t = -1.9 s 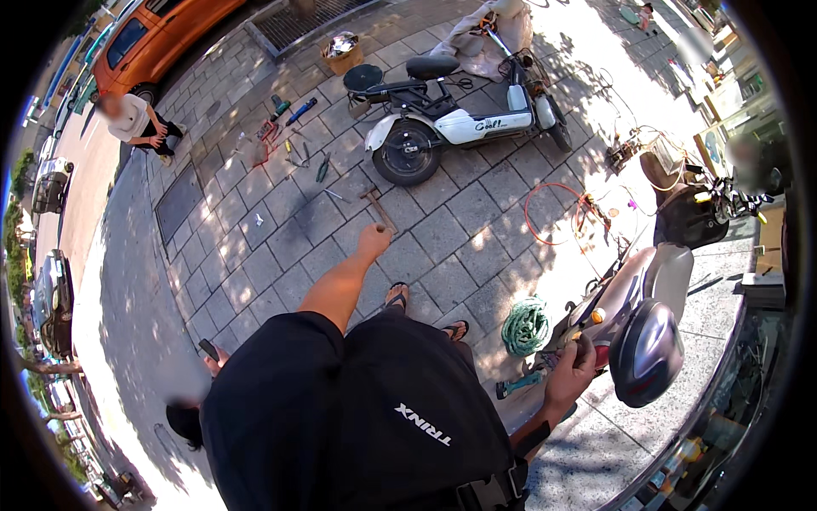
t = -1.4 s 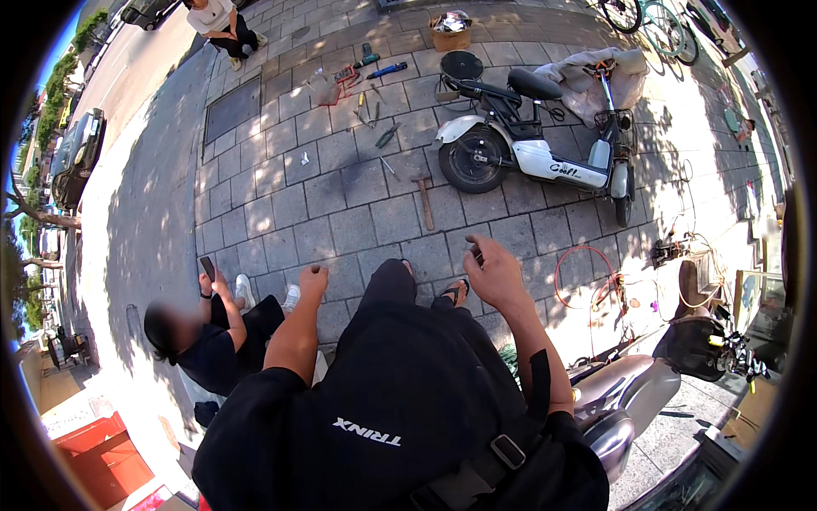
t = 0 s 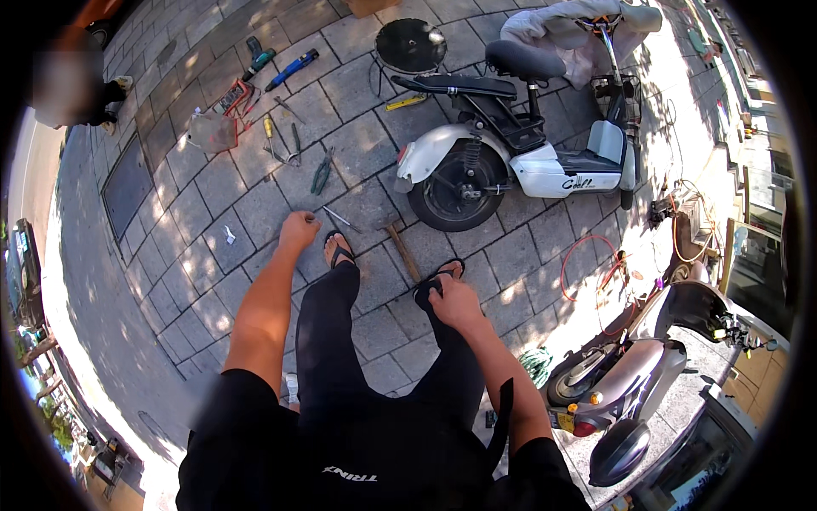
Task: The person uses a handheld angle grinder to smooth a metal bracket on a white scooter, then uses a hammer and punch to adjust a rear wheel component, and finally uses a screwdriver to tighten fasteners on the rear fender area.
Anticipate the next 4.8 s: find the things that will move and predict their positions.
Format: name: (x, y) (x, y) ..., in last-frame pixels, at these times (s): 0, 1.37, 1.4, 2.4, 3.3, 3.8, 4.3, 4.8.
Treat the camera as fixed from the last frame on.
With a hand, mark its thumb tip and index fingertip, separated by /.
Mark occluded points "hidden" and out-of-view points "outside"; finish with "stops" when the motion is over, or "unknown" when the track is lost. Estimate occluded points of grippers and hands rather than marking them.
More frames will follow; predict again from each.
wooden-handled hammer: (398, 240) (378, 220) (378, 220) (376, 221) (379, 221) (400, 204) (454, 167) (454, 158)
thin steel punch: (310, 218) (377, 145) (389, 148) (443, 123) (442, 123) (446, 125) stops
left hand: (320, 223)/(311, 218) (382, 154)/(386, 145) (392, 155)/(398, 148) (432, 125)/(453, 131) (431, 124)/(452, 130) (435, 121)/(456, 126) stops
right hand: (433, 291)/(439, 282) (372, 230)/(376, 229) (371, 230)/(376, 229) (369, 229)/(372, 230) (370, 230)/(373, 231) (386, 209)/(386, 205) (444, 160)/(447, 157) (437, 156)/(447, 153)

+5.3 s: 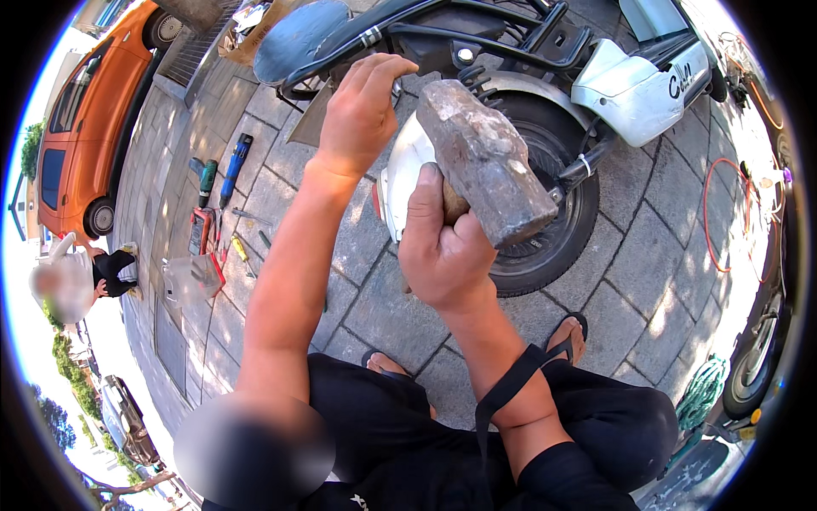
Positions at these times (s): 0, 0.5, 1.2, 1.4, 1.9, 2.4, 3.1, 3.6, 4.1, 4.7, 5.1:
wooden-handled hammer: (472, 172) (423, 156) (420, 194) (424, 194) (426, 194) (435, 191) (433, 190) (438, 175) (439, 171) (445, 176) (449, 176)
thin steel punch: (397, 87) (393, 95) (388, 106) (392, 109) (397, 108) (394, 107) (399, 109) (405, 109) (400, 96) stops
left hand: (387, 87)/(411, 66) (404, 102)/(405, 70) (380, 107)/(409, 84) (382, 107)/(411, 85) (388, 110)/(419, 84) (390, 113)/(416, 90) (396, 113)/(421, 90) (412, 114)/(426, 89) (394, 80)/(397, 66) (380, 67)/(394, 74) (376, 75)/(400, 72)
right hand: (416, 171)/(432, 144) (394, 175)/(398, 159) (392, 220)/(402, 198) (396, 220)/(406, 203) (399, 216)/(404, 202) (405, 214)/(412, 194) (403, 214)/(411, 192) (407, 191)/(416, 179) (411, 187)/(419, 177) (416, 191)/(425, 171) (422, 194)/(431, 173)

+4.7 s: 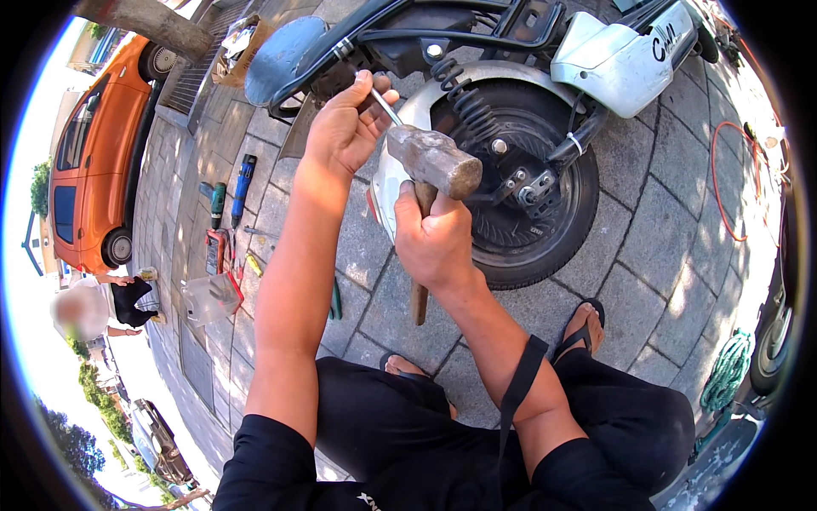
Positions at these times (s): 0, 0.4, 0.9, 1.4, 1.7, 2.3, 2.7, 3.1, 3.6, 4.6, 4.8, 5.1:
wooden-handled hammer: (431, 172) (436, 173) (436, 173) (439, 179) (441, 181) (439, 187) (451, 190) (457, 177) stops
thin steel punch: (384, 105) (380, 100) (380, 101) (380, 104) (376, 99) (370, 101) (373, 97) (372, 92) (373, 92) (370, 99) (373, 100) (375, 104)
right hand: (404, 191)/(411, 170) (410, 193)/(418, 171) (410, 193)/(419, 168) (409, 197)/(413, 180) (407, 190)/(410, 175) (401, 195)/(405, 176) (400, 192)/(403, 173) (415, 188)/(423, 166) (406, 186)/(411, 165) (412, 186)/(422, 163) stops

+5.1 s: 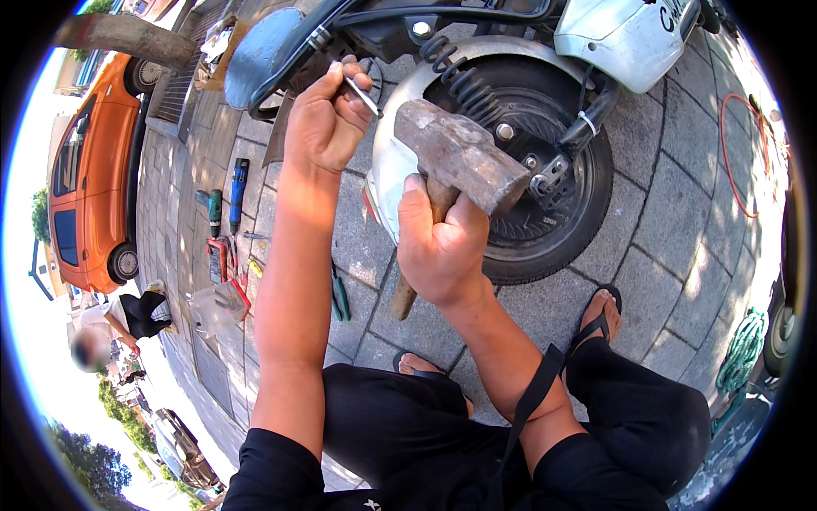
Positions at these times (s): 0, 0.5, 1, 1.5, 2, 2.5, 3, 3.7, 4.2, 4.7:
wooden-handled hammer: (456, 167) (454, 166) (451, 164) (434, 170) (425, 176) (410, 172) (408, 217) (422, 281) (430, 290) (439, 316)
thin steel punch: (361, 95) (360, 96) (362, 92) (356, 88) (353, 82) (342, 102) (362, 129) (394, 289) (396, 299) (351, 286)
left hand: (334, 65)/(349, 63) (333, 66)/(348, 62) (332, 63)/(348, 61) (330, 59)/(346, 59) (329, 57)/(342, 56) (324, 71)/(335, 71) (344, 99)/(361, 97) (400, 304)/(398, 299) (397, 306)/(392, 297) (355, 284)/(350, 277)
right hand: (411, 185)/(419, 158) (408, 184)/(416, 158) (409, 181)/(414, 159) (396, 192)/(395, 179) (394, 204)/(398, 191) (378, 207)/(394, 195) (397, 242)/(406, 229) (442, 298)/(439, 274) (439, 307)/(451, 291) (407, 319)/(418, 293)

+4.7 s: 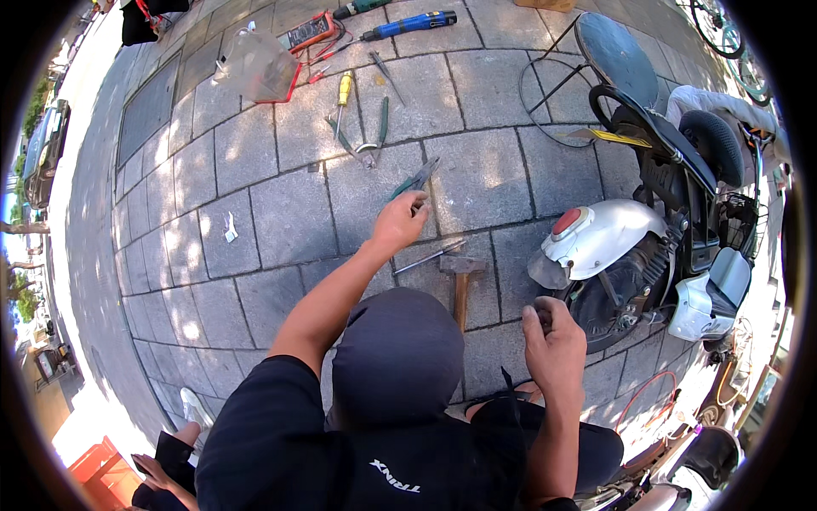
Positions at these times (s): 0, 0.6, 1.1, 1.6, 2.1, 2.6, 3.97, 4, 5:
thin steel punch: (417, 204) (501, 269) (595, 349) (682, 362) hidden hidden hidden hidden hidden
left hand: (427, 208)/(423, 197) (538, 197)/(533, 175) (613, 361)/(617, 331) (663, 407)/(661, 368) (520, 508)/(500, 460) (691, 386)/(684, 362) (763, 320)/(757, 310) (762, 316)/(756, 307) (764, 343)/(759, 345)
right hand: (530, 313)/(542, 302) (591, 368)/(601, 349) (574, 378)/(571, 369) (613, 500)/(609, 480) (684, 494)/(680, 483) (679, 497)/(674, 492) (747, 409)/(743, 411) (748, 407)/(744, 409) (780, 308)/(777, 308)

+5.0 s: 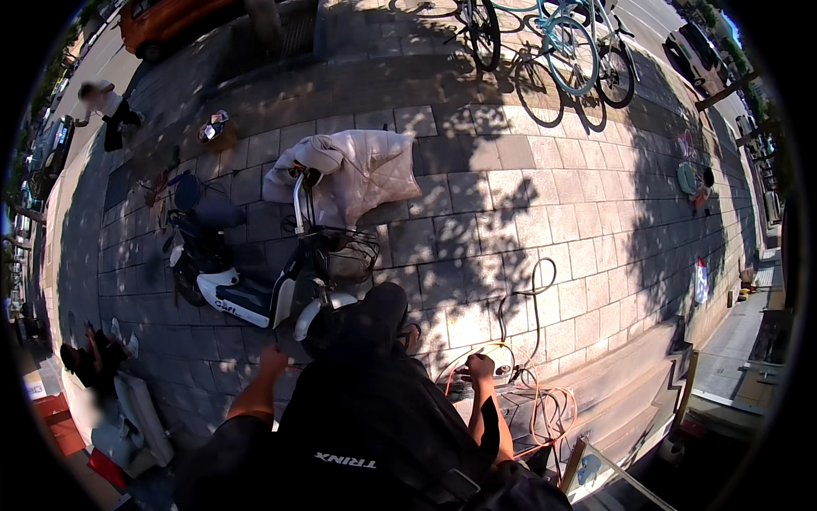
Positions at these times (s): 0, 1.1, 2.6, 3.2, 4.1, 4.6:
green-and-black-handled screwdriver: hidden hidden (383, 181) (402, 132) (355, 249) (312, 423)
left hand: (283, 353)/(280, 353) (364, 148)/(359, 153) (373, 176)/(385, 180) (395, 132)/(405, 136) (389, 317)/(392, 310) (297, 444)/(292, 436)
right hand: (470, 357)/(466, 356) (515, 241)/(517, 246) (503, 164)/(504, 171) (485, 143)/(484, 151) (376, 254)/(383, 252) (317, 418)/(324, 417)

